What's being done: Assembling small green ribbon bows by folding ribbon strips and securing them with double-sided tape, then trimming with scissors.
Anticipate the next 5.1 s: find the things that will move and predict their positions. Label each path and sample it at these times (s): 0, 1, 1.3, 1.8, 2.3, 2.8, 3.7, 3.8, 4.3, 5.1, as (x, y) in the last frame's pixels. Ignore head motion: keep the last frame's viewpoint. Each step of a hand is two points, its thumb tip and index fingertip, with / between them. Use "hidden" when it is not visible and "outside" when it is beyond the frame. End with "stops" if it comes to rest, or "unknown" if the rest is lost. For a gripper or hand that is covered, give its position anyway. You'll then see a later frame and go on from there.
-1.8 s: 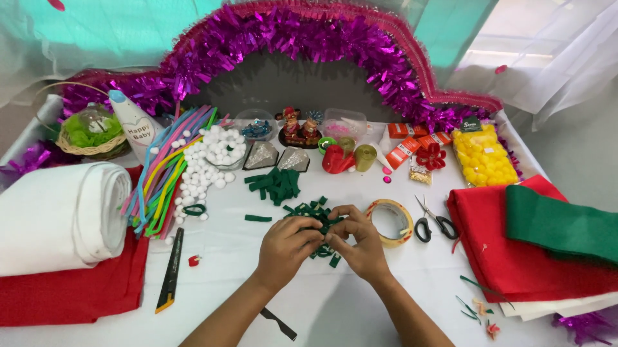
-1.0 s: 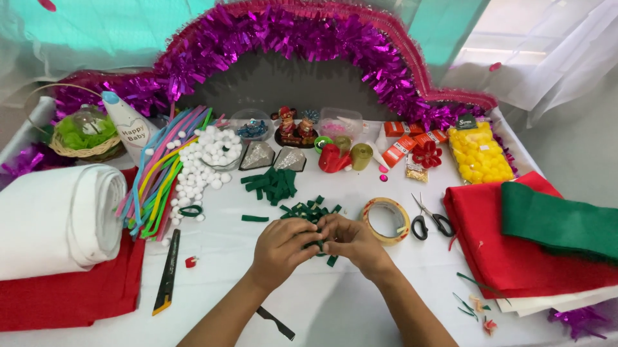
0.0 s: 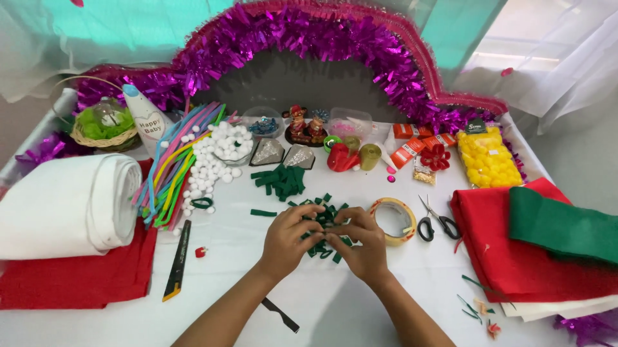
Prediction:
green ribbon strip: (264, 213) (264, 213) (271, 209) (271, 211) (271, 209) (302, 213) (325, 228) stops
small piece of double-sided tape: hidden hidden hidden hidden (388, 203) (370, 210) (331, 226) stops
left hand: (325, 231)/(320, 230) (263, 211)/(264, 212) (264, 210)/(265, 206) (263, 208)/(265, 211) (265, 209)/(270, 209) (309, 223)/(308, 216) (325, 232)/(330, 224) (324, 233)/(327, 226) (323, 229)/(323, 220) (326, 232)/(324, 220)
right hand: (325, 234)/(325, 230) (416, 201)/(410, 196) (416, 229)/(405, 223) (410, 224)/(405, 220) (390, 205)/(385, 201) (340, 228)/(343, 193) (339, 227)/(345, 197) (340, 227)/(345, 196) (333, 233)/(344, 195) (332, 235)/(341, 197)

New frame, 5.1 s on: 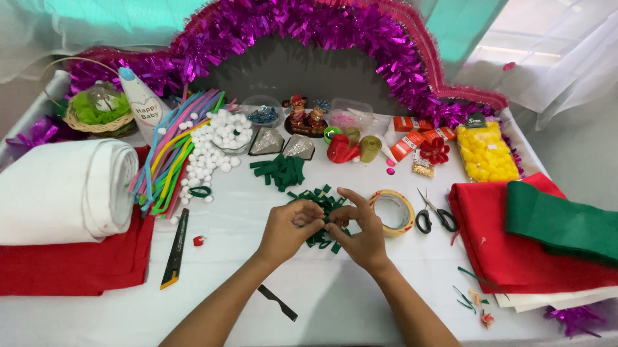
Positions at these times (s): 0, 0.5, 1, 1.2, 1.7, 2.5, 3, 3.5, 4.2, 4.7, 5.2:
green ribbon strip: (323, 221) (321, 214) (317, 210) (317, 211) (325, 217) (326, 218) (327, 218) (321, 214) (326, 218) stops
small piece of double-sided tape: (326, 219) (331, 202) (317, 206) (318, 207) (332, 220) (328, 216) (332, 215) (322, 210) (328, 216) stops
right hand: (330, 226)/(341, 188) (340, 223)/(329, 197) (330, 239)/(318, 199) (329, 239)/(318, 199) (332, 228)/(326, 209) (328, 223)/(325, 205) (334, 221)/(330, 206) (327, 226)/(323, 200) (330, 222)/(328, 205) stops

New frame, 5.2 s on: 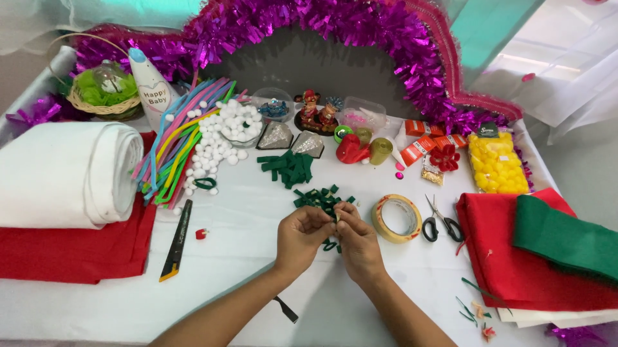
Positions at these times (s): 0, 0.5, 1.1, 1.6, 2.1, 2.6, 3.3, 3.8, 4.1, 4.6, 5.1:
left hand: (337, 223)/(332, 221) (339, 225)/(334, 221) (330, 222)/(330, 214) (331, 220)/(326, 214) (334, 220)/(329, 213) (329, 216)/(325, 207) (328, 219)/(324, 221) (330, 223)/(323, 225) (331, 227)/(327, 222) (331, 227)/(329, 221) (336, 225)/(337, 216)
right hand: (335, 222)/(335, 206) (334, 222)/(335, 208) (331, 222)/(333, 207) (332, 222)/(334, 221) (332, 223)/(336, 221) (338, 218)/(342, 218) (335, 226)/(337, 220) (334, 225)/(338, 220) (334, 227)/(338, 220) (334, 226)/(336, 222) (334, 229)/(338, 228)

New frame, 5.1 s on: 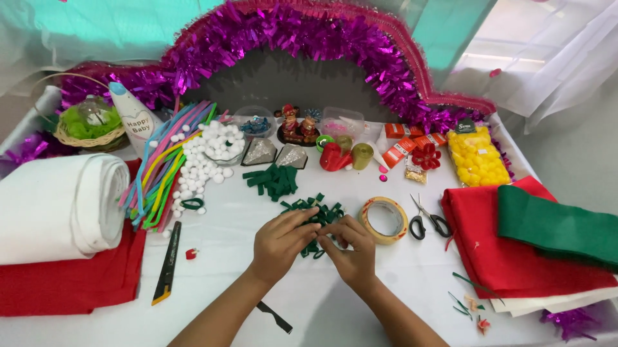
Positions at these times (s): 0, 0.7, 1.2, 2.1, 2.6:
right hand: (318, 234)/(321, 233) (317, 235)/(321, 227) (317, 235)/(321, 235) (322, 229)/(322, 230) (328, 224)/(325, 216)

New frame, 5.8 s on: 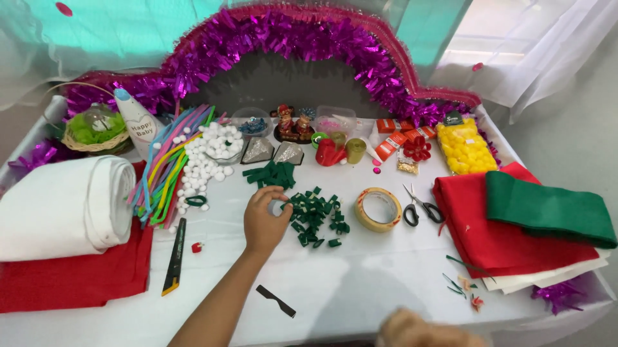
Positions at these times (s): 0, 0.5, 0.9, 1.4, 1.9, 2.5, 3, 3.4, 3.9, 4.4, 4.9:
roll of double-sided tape: (378, 209) (378, 209) (378, 209) (374, 213) (377, 213) (379, 199) (335, 226) (311, 235) (312, 223) (312, 215) (313, 215)
left hand: (289, 205)/(287, 203) (264, 204)/(266, 192) (263, 191)/(272, 176) (262, 189)/(262, 185) (255, 190)/(256, 182) (295, 208)/(301, 197) (337, 246)/(339, 231) (300, 237)/(314, 233) (306, 237)/(311, 223) (325, 241)/(323, 225) (325, 243)/(324, 228)
right hand: (400, 319)/outside (393, 175)/(385, 189) (405, 187)/(398, 179) (389, 192)/(383, 187) (396, 199)/(395, 193) (394, 186)/(398, 180) (351, 206)/(359, 204) (323, 233)/(319, 227) (324, 235)/(328, 228) (329, 229)/(340, 219) (373, 211)/(366, 218)

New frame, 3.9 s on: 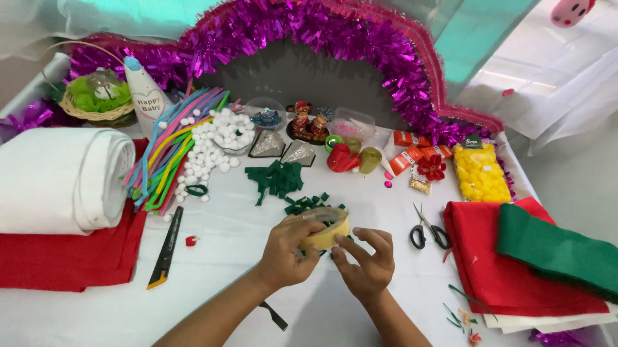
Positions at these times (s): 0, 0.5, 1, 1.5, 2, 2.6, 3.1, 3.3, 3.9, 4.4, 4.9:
roll of double-sided tape: (323, 228) (325, 219) (326, 219) (322, 216) (325, 217) (323, 215) (323, 216) (325, 218) (313, 205) (312, 203) (312, 210)
left hand: (315, 244)/(323, 229) (333, 249)/(335, 233) (334, 252)/(335, 236) (332, 246)/(332, 231) (337, 250)/(340, 231) (337, 245)/(337, 228) (340, 242)/(345, 225) (342, 245)/(340, 237) (328, 236)/(321, 209) (320, 225)/(324, 226) (311, 236)/(313, 230)
right hand: (335, 244)/(340, 237) (340, 237)/(354, 229) (392, 227)/(383, 233) (348, 234)/(356, 226) (357, 233)/(354, 235) (358, 239)/(362, 227) (354, 235)/(355, 233) (359, 238)/(352, 238) (344, 250)/(336, 252) (339, 243)/(333, 247) (337, 254)/(331, 255)

